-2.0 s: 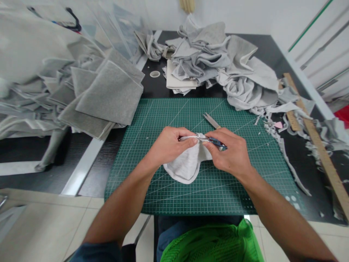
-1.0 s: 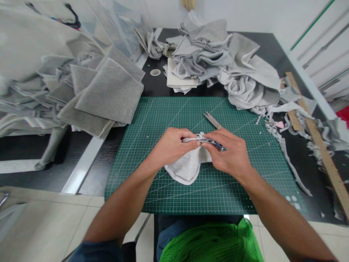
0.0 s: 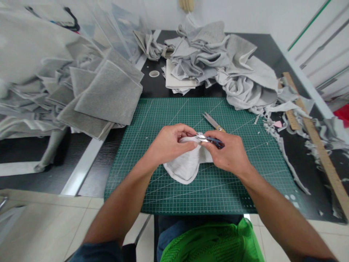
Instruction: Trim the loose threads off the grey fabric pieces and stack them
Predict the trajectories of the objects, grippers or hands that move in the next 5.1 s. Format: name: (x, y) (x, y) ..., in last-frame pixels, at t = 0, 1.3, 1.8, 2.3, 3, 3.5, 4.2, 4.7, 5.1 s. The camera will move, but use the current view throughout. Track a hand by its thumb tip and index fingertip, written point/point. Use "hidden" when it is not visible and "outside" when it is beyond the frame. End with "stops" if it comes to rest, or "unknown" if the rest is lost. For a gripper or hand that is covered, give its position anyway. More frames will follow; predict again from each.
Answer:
left hand: (195, 144)/(196, 137) (191, 135)/(192, 138) (194, 135)/(192, 143) (197, 145)/(197, 143) (192, 137)/(193, 138) (195, 139)/(195, 141) stops
right hand: (204, 143)/(202, 138) (207, 145)/(205, 138) (205, 148)/(203, 139) (204, 151)/(202, 144) (206, 141)/(204, 133) stops

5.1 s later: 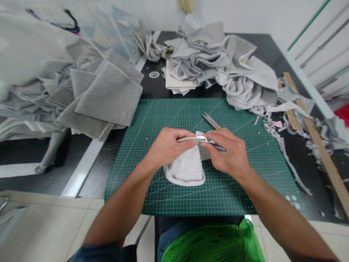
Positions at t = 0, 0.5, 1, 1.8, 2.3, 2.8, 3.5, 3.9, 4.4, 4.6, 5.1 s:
left hand: (196, 141)/(198, 142) (197, 142)/(198, 143) (197, 142)/(199, 143) (198, 145)/(199, 142) (191, 142)/(192, 138) (193, 136)/(192, 137) (193, 137)/(193, 139) stops

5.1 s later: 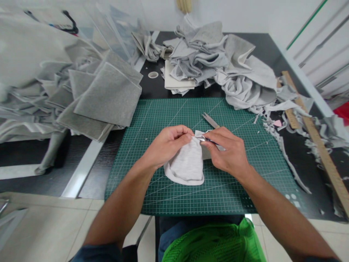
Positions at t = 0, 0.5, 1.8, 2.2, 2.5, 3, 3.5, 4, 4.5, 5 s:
left hand: (195, 138)/(194, 140) (194, 138)/(194, 139) (197, 142)/(196, 140) (198, 144)/(195, 141) (200, 150)/(193, 138) (189, 143)/(189, 143) (195, 141)/(192, 140) stops

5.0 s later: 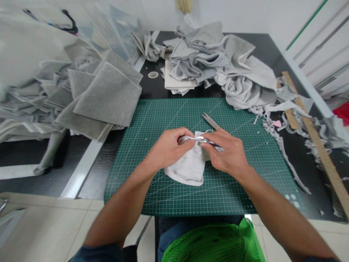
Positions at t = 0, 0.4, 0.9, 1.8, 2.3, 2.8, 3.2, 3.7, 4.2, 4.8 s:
dark-handled thread snips: (208, 142) (208, 142) (207, 142) (207, 143) (206, 144) (205, 144) (206, 145) (205, 146) (211, 139) (215, 139)
left hand: (195, 142)/(195, 143) (195, 142)/(195, 143) (195, 143)/(194, 145) (194, 143)/(193, 144) (194, 146)/(195, 145) (194, 146)/(195, 147) (195, 147)/(195, 148) (195, 147)/(195, 149) (192, 150)/(192, 137) (189, 145)/(192, 140)

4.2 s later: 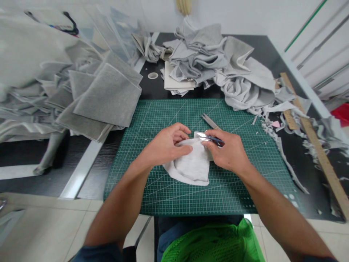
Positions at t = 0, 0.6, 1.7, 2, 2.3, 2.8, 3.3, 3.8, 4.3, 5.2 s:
dark-handled thread snips: (210, 139) (214, 139) (212, 142) (213, 141) (216, 137) (221, 136) (220, 136) (210, 144) stops
thin trimmed fabric strip: hidden hidden hidden hidden hidden (214, 132) (233, 122) stops
left hand: (192, 150)/(191, 137) (188, 145)/(191, 140) (192, 140)/(194, 143) (192, 139)/(193, 141) (190, 139)/(193, 139) (196, 144)/(197, 143) (193, 146)/(193, 142) (192, 144)/(195, 140) stops
right hand: (204, 143)/(201, 136) (205, 142)/(204, 135) (204, 144)/(201, 137) (204, 144)/(202, 137) (207, 141)/(206, 132) (210, 136)/(209, 138) (210, 136)/(211, 124) (203, 146)/(200, 136) (203, 145)/(199, 138) (204, 145)/(199, 139)

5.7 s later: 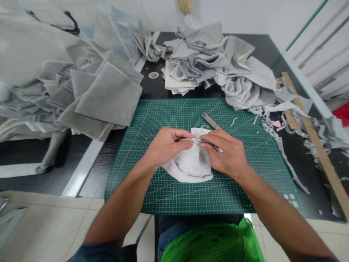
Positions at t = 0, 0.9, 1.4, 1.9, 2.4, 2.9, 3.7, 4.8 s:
left hand: (194, 144)/(197, 141) (197, 147)/(193, 134) (190, 143)/(190, 141) (189, 139)/(193, 135) (188, 138)/(192, 137) (189, 139)/(193, 138) (192, 141)/(198, 141) (193, 143)/(200, 141)
right hand: (204, 144)/(198, 140) (201, 145)/(201, 135) (206, 141)/(204, 132) (202, 145)/(200, 137) (206, 142)/(203, 134) (206, 141)/(203, 134) (203, 145)/(198, 137) (204, 144)/(197, 139)

